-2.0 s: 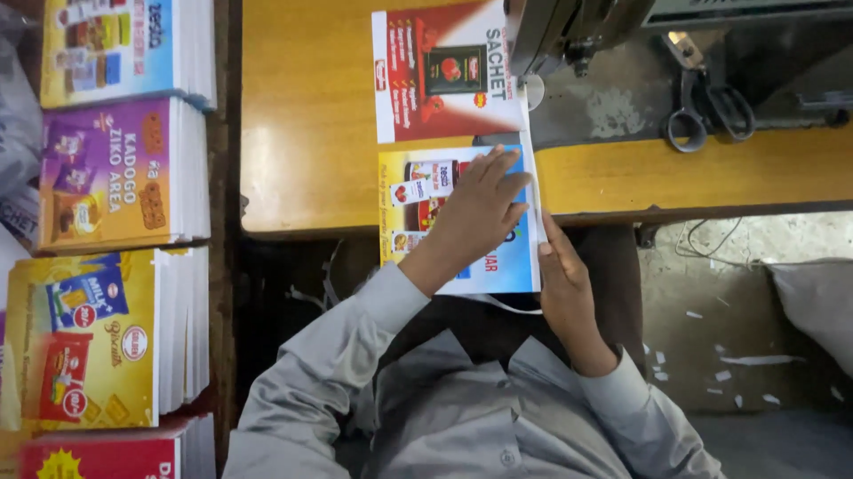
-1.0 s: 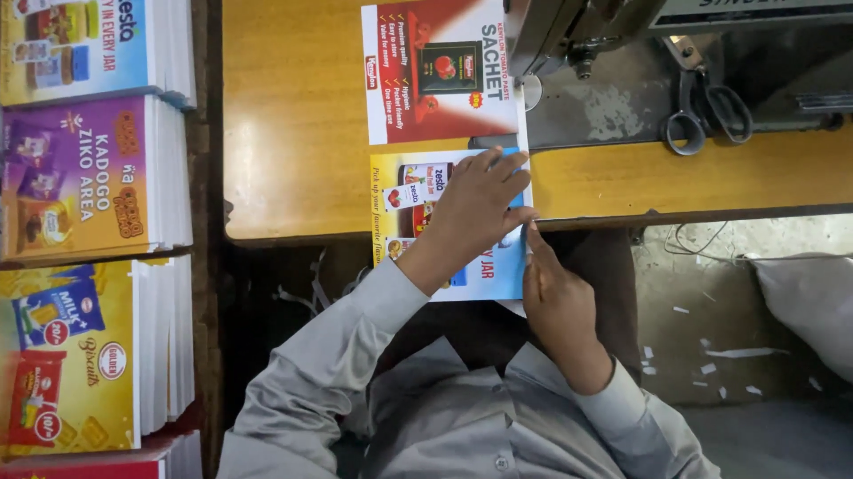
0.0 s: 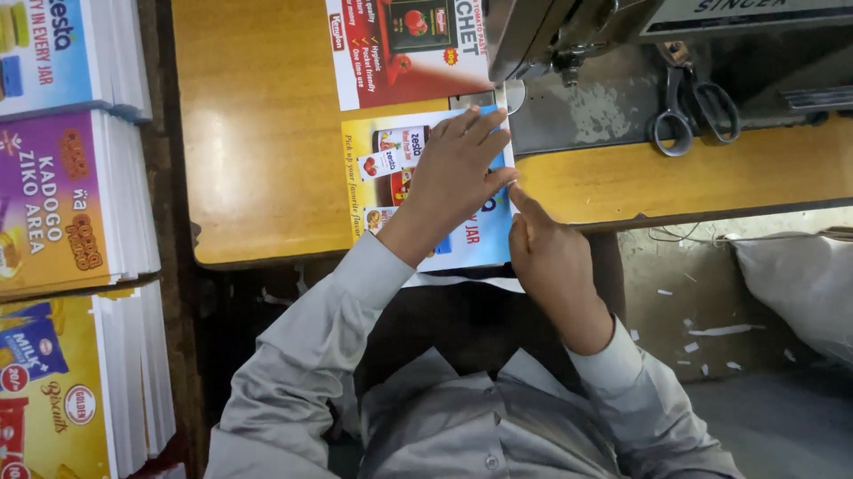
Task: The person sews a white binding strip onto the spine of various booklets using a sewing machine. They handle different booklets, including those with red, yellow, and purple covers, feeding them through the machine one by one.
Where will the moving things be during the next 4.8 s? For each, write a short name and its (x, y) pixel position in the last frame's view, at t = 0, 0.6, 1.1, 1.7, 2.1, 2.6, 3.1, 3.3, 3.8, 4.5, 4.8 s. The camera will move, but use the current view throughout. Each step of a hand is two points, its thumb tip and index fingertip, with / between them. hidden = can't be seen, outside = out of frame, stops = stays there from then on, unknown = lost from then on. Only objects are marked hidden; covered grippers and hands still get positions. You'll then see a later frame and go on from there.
blue and yellow Zesta jar booklet: (426, 192) (431, 177) (428, 177) (427, 177) (419, 138) (415, 98) (415, 75) (415, 73) (414, 60) (411, 92) (413, 95)
white binding strip: (510, 173) (520, 204) (517, 210) (516, 210) (511, 194) (508, 164) (505, 148) (505, 146) (511, 178) (510, 210) (511, 213)
left hand: (522, 170)/(508, 134) (520, 168)/(510, 149) (521, 182)/(509, 154) (526, 220)/(513, 178) (518, 198)/(515, 171) (499, 168)/(507, 158) (487, 136)/(498, 126) (488, 136)/(497, 124) (504, 155)/(506, 142) (516, 170)/(501, 148) (517, 179)/(505, 154)
right hand: (516, 219)/(508, 190) (525, 243)/(527, 205) (526, 280)/(524, 238) (530, 273)/(518, 235) (518, 245)/(511, 207) (519, 195)/(509, 162) (512, 165)/(505, 136) (511, 161)/(505, 131) (526, 217)/(512, 182) (520, 282)/(518, 239) (522, 280)/(518, 240)

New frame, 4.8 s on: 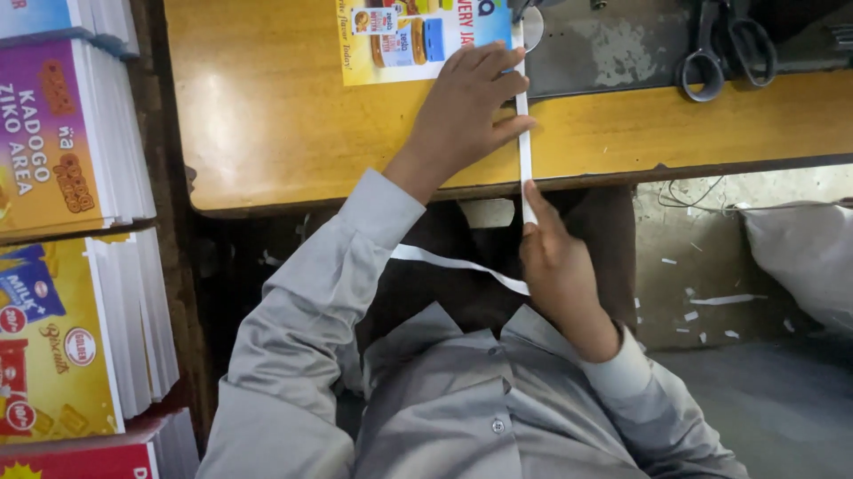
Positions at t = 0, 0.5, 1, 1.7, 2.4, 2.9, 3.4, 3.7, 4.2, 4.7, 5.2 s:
purple and orange Kadogo booklet: (40, 138) (40, 138) (40, 138) (40, 138) outside (404, 159) (443, 186) (444, 184) (441, 177) stops
white binding strip: (525, 160) (527, 158) (526, 147) (527, 140) (523, 148) (528, 160) (531, 154) (535, 185) (531, 179) (530, 177) (528, 167)
left hand: (534, 122)/(522, 93) (536, 128)/(524, 93) (536, 172)/(533, 156) (115, 112)/(34, 106) outside/(24, 142) (482, 179)/(478, 176) (562, 207)/(529, 202) (523, 171)/(517, 155) (522, 155)/(525, 126) (517, 151)/(538, 107) (536, 173)/(523, 133)
right hand: (534, 231)/(532, 188) (530, 231)/(533, 190) (532, 232)/(527, 187) (537, 236)/(532, 193) (534, 241)/(529, 201) (544, 239)/(539, 198) (553, 230)/(536, 202) (556, 236)/(542, 197) (544, 237)/(542, 198) (533, 240)/(536, 202) (536, 238)/(533, 204)

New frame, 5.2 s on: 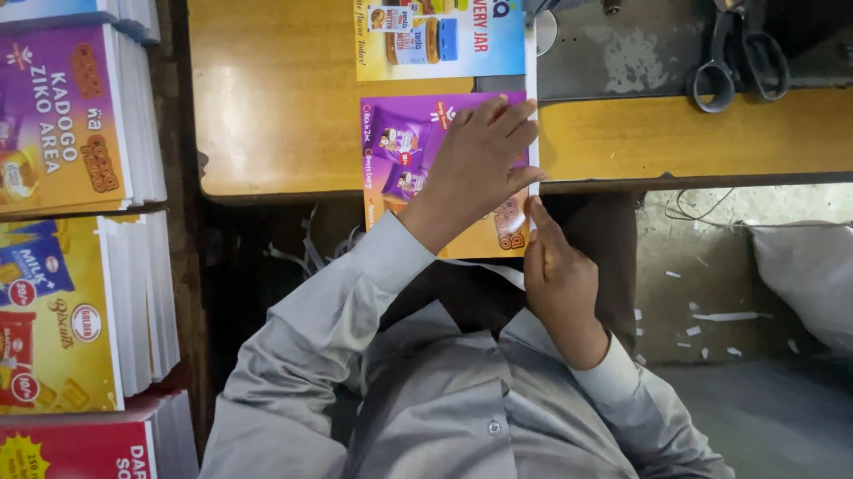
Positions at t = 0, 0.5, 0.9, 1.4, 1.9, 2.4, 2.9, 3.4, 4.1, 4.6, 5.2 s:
purple and orange Kadogo booklet: (446, 176) (444, 146) (444, 122) (444, 111) (443, 109) (443, 86) (440, 54) (439, 21) outside stops
white binding strip: (534, 166) (535, 152) (536, 136) (536, 167) (534, 166) (533, 162) (533, 142) (532, 104) (541, 122) (543, 154) (537, 146)
left hand: (543, 172)/(532, 132) (538, 140)/(533, 95) (539, 116)/(530, 73) (543, 111)/(532, 89) (541, 148)/(537, 107) (537, 149)/(536, 103) (520, 144)/(530, 122) (529, 98)/(527, 77) (531, 103)/(543, 83) (541, 89)/(545, 76) (550, 100)/(539, 72)
right hand: (539, 236)/(538, 203) (541, 203)/(541, 171) (543, 176)/(539, 145) (539, 209)/(546, 170) (535, 227)/(540, 186) (535, 207)/(537, 169) (540, 165)/(536, 130) (540, 118)/(534, 89) (550, 143)/(538, 109) (553, 204)/(554, 159) (539, 213)/(542, 170)

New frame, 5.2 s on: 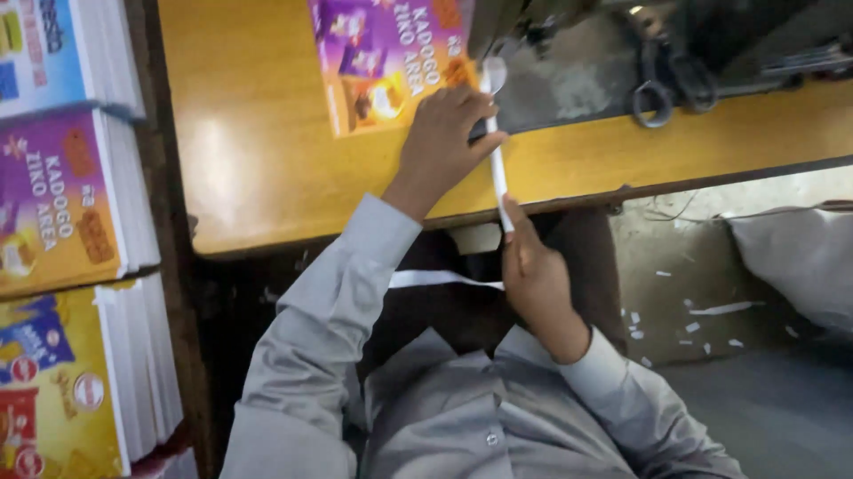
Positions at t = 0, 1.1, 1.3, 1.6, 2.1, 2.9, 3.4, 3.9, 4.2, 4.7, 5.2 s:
yellow Golden biscuits booklet: (47, 383) (47, 383) (47, 383) (47, 383) (47, 383) (47, 383) outside (290, 212) (406, 202) (421, 193) (418, 188)
white binding strip: (500, 180) (498, 177) (497, 173) (496, 162) (498, 165) (501, 191) (494, 177) (501, 192) (501, 181) (508, 198) (505, 196)
left hand: (506, 138)/(493, 115) (521, 198)/(499, 156) (521, 190)/(498, 151) (515, 175)/(496, 137) (505, 165)/(495, 127) (137, 339)/(54, 351) (52, 417)/(53, 403) (349, 186)/(348, 183) (483, 188)/(480, 179) (494, 175)/(490, 168) (493, 171)/(496, 136)
right hand: (511, 240)/(508, 201) (511, 252)/(500, 216) (510, 248)/(500, 211) (510, 238)/(501, 200) (511, 243)/(508, 207) (515, 252)/(508, 217) (511, 255)/(508, 220) (514, 261)/(515, 221) (522, 257)/(515, 220) (533, 251)/(519, 214) (515, 261)/(515, 221)

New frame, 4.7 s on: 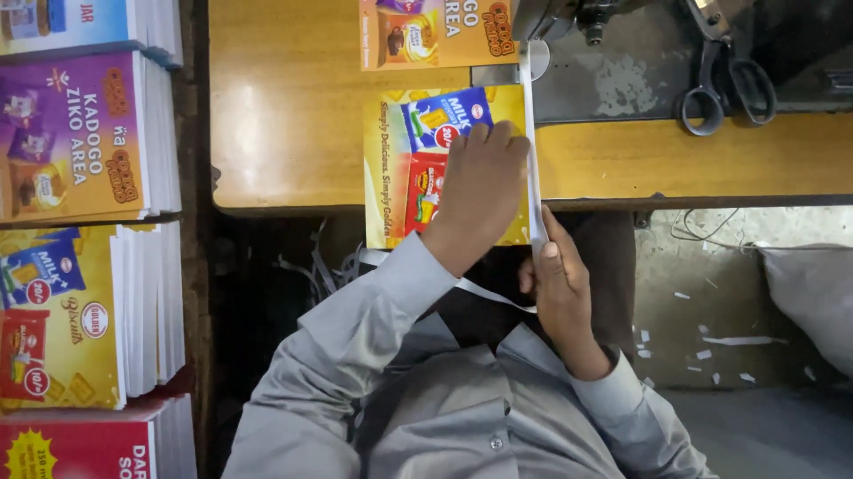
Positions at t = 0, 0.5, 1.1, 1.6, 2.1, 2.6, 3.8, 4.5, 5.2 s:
yellow Golden biscuits booklet: (446, 168) (446, 163) (439, 162) (436, 149) (434, 98) (436, 54) (436, 53) (437, 68) (424, 36)
white binding strip: (534, 186) (531, 184) (523, 184) (520, 172) (521, 153) (520, 131) (526, 180) (523, 176) (522, 171)
left hand: (522, 161)/(519, 153) (523, 157)/(531, 120) (528, 175)/(522, 132) (536, 167)/(519, 126) (526, 163)/(525, 143) (511, 122)/(517, 112) (508, 118)/(527, 106) (532, 143)/(521, 119) (531, 180)/(524, 141)
right hand: (552, 243)/(543, 204) (532, 252)/(538, 211) (520, 261)/(523, 218) (522, 244)/(520, 199) (520, 203)/(518, 164) (527, 155)/(521, 124) (526, 209)/(534, 172) (527, 251)/(528, 208) (528, 249)/(525, 209)

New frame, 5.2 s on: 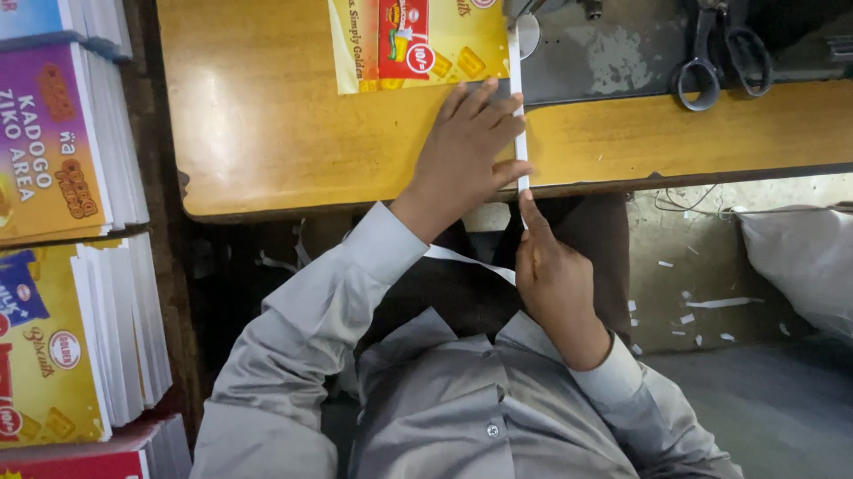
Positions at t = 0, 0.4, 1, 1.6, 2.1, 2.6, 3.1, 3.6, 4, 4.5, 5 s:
red soy sauce booklet: (69, 467) (69, 467) (69, 467) outside outside outside (298, 128) (424, 182) (433, 159) (434, 141) (432, 141)
white binding strip: (522, 157) (523, 150) (518, 145) (518, 233) (511, 221) (510, 160) (522, 148) (527, 159) (531, 175) stops
left hand: (532, 166)/(523, 124) (531, 145)/(524, 97) (509, 176)/(505, 138) (159, 472)/(48, 477) outside outside (400, 95)/(403, 66) (485, 275)/(482, 174) (483, 235)/(501, 176) (509, 237)/(500, 159) (502, 157)/(501, 127)
right hand: (531, 238)/(528, 197) (530, 224)/(530, 183) (531, 237)/(523, 198) (522, 256)/(515, 213) (516, 257)/(513, 216) (525, 239)/(523, 203) (527, 237)/(532, 194) (532, 234)/(536, 192) (545, 229)/(539, 185) (532, 237)/(533, 190) (526, 239)/(536, 194)

